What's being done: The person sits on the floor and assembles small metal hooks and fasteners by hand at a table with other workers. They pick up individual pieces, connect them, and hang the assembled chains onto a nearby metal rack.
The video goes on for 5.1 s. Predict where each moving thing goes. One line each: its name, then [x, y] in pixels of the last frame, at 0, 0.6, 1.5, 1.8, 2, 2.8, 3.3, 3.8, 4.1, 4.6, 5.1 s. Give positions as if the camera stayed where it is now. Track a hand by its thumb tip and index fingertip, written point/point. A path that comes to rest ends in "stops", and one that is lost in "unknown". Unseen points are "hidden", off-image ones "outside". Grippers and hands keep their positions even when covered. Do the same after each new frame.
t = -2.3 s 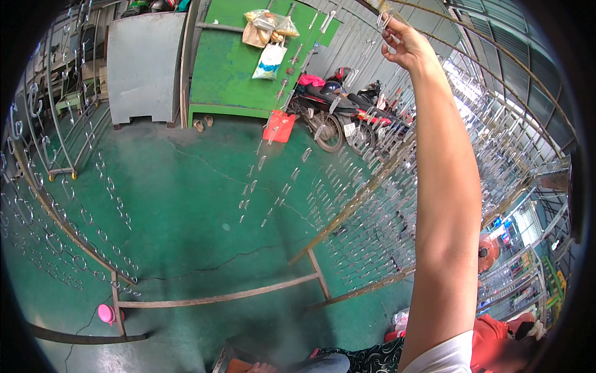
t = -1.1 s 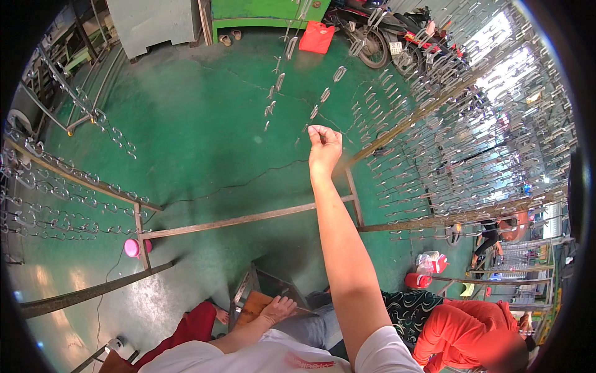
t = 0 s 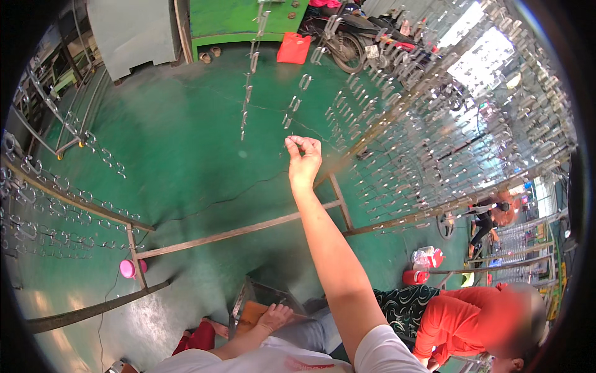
left hand: [292, 318]/[288, 312] [278, 307]/[279, 300] outside outside outside outside outside outside outside outside outside
right hand: [286, 141]/[291, 137] [345, 286]/[349, 281] outside outside outside outside outside outside outside outside outside

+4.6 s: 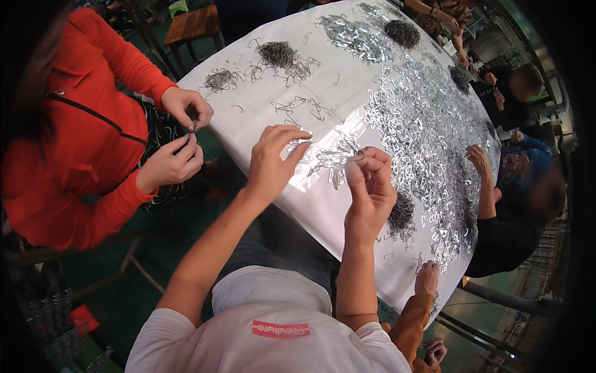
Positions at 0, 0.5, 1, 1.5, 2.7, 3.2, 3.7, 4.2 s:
short chain of metal hooks and clips: [354, 158] [370, 156] [351, 140] [335, 122] [341, 135] [366, 141] [388, 151] [374, 145]
left hand: [306, 150]/[308, 137] [313, 147]/[313, 141] [350, 138]/[350, 134] [328, 127]/[329, 120] [332, 144]/[334, 134] [349, 148]/[353, 139] [297, 156]/[297, 154] [361, 120]/[362, 115]
right hand: [345, 165]/[351, 161] [363, 163]/[368, 160] [346, 155]/[352, 153] [348, 117]/[344, 111] [359, 135]/[356, 138] [377, 138]/[377, 138] [393, 148]/[396, 148] [371, 152]/[373, 154]

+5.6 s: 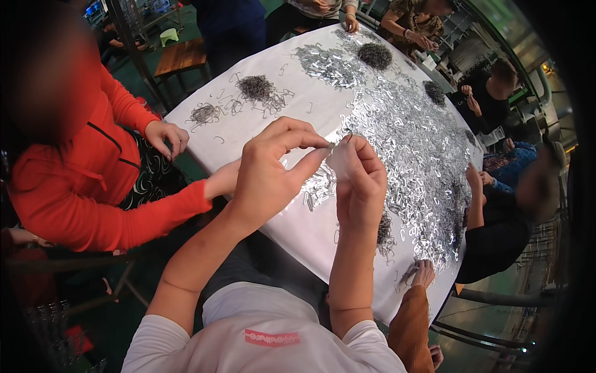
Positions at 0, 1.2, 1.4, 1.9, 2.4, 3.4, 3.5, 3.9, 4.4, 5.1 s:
short chain of metal hooks and clips: [333, 145] [361, 142] [359, 129] [336, 122] [253, 70] [266, 252] [267, 250] [269, 247] [272, 248] [275, 252]
silver metal clip: [331, 145] [353, 106] [362, 106] [347, 96] hidden hidden hidden hidden hidden hidden
dark wire hook: hidden hidden hidden hidden [311, 111] [281, 247] [273, 251] [273, 247] hidden hidden
left hand: [320, 155]/[322, 145] [341, 117]/[342, 113] [355, 115]/[354, 108] [340, 101]/[342, 97] [265, 75]/[266, 65] [259, 256]/[260, 250] [259, 255]/[261, 247] [262, 249]/[265, 237] [287, 196]/[289, 191] [284, 203]/[286, 196]
right hand: [347, 145]/[341, 142] [365, 145]/[363, 147] [360, 137]/[359, 139] [335, 120]/[337, 123] [314, 114]/[318, 116] [284, 237]/[283, 236] [278, 249]/[278, 246] [274, 248]/[276, 245] [276, 254]/[283, 251] [281, 256]/[284, 253]

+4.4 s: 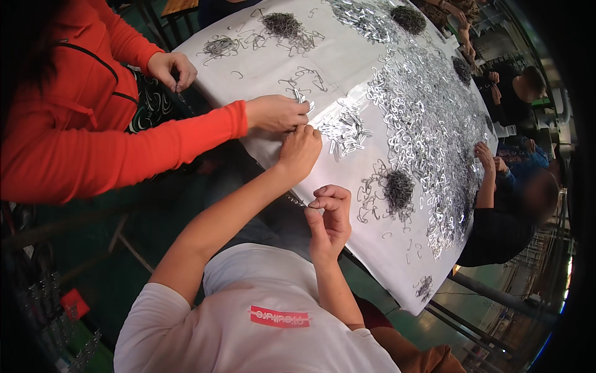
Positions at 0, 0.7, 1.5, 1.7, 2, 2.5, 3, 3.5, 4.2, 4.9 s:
short chain of metal hooks and clips: [298, 201] [299, 207] [307, 180] [301, 182] [299, 186] [297, 192] [294, 193] [293, 195] [303, 197] [315, 204]
dark wire hook: hidden hidden hidden hidden hidden hidden [321, 92] [304, 199] [311, 198] hidden
left hand: [308, 144]/[311, 138] [307, 150]/[309, 143] [301, 184]/[304, 175] [295, 187]/[296, 178] [293, 190]/[294, 181] [289, 197]/[290, 188] [289, 197]/[289, 188] [289, 200]/[290, 186] [293, 192]/[294, 170] [324, 161]/[325, 155]
right hand: [303, 209]/[311, 206] [306, 211]/[310, 208] [308, 190]/[323, 172] [323, 145]/[348, 128] [286, 143]/[300, 124] [322, 75]/[327, 77] [326, 93]/[327, 91] [306, 198]/[307, 199] [306, 200]/[310, 199] [319, 207]/[324, 205]

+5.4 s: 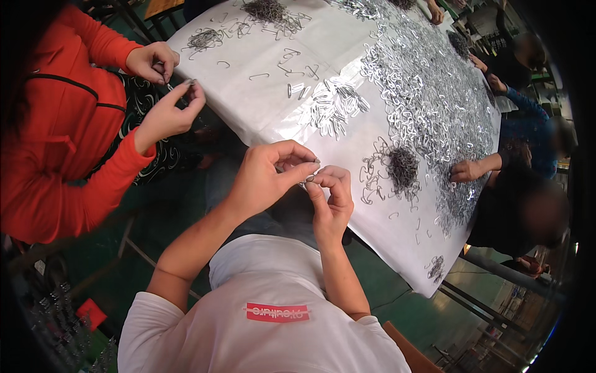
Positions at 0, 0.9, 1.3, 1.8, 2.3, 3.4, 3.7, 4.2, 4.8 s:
short chain of metal hooks and clips: [306, 181] [299, 169] [300, 183] [306, 181] [309, 184] [301, 180] [308, 172] [307, 174] [306, 188]
dark wire hook: hidden hidden [296, 72] [322, 181] [315, 186] [315, 175] hidden hidden hidden
silver metal clip: hidden hidden hidden hidden hidden [315, 142] [316, 157] hidden hidden
left hand: [310, 170]/[312, 162] [292, 174]/[294, 166] [296, 186]/[297, 178] [302, 186]/[304, 175] [303, 188]/[307, 174] [309, 150]/[311, 142] [308, 163]/[312, 155] [302, 180]/[307, 171] [300, 191]/[305, 182]
right hand: [306, 184]/[311, 182] [321, 129]/[323, 124] [301, 73]/[302, 72] [332, 170]/[340, 161] [323, 183]/[340, 178] [312, 182]/[325, 184] [308, 177]/[321, 180] [343, 104]/[343, 105] [296, 55]/[301, 53]

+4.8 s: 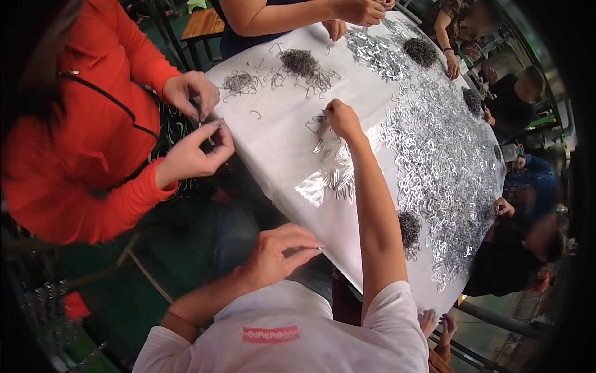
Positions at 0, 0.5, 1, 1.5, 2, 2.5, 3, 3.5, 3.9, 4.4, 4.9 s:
short chain of metal hooks and clips: [320, 249] [321, 244] [322, 246] [325, 248] [324, 250] [317, 246] [321, 239] [313, 243] [313, 240] [309, 238] [308, 242]
dark wire hook: [323, 114] [337, 234] [329, 246] [338, 250] [336, 248] [326, 244] hidden hidden hidden hidden hidden
silver metal clip: hidden hidden hidden hidden hidden [333, 208] [326, 234] hidden hidden hidden hidden
dark wire hook: hidden hidden hidden hidden hidden hidden hidden [333, 129] [344, 175] [320, 250] [323, 244]
left hand: [315, 251]/[321, 245] [314, 248]/[320, 240] [318, 248]/[318, 239] [330, 178]/[332, 174] [336, 185]/[335, 179] [328, 216]/[328, 208] [319, 236]/[323, 228] [306, 248]/[311, 240] [308, 244]/[312, 238] [305, 242]/[309, 233] [307, 239]/[313, 222]
right hand: [322, 113]/[327, 111] [344, 225]/[353, 215] [338, 246]/[352, 242] [340, 255]/[357, 257] [337, 255]/[351, 256] [327, 250]/[340, 250] [323, 239]/[333, 234] [336, 131]/[342, 133] [350, 167]/[346, 166] [325, 246]/[327, 243] [321, 247]/[329, 246]

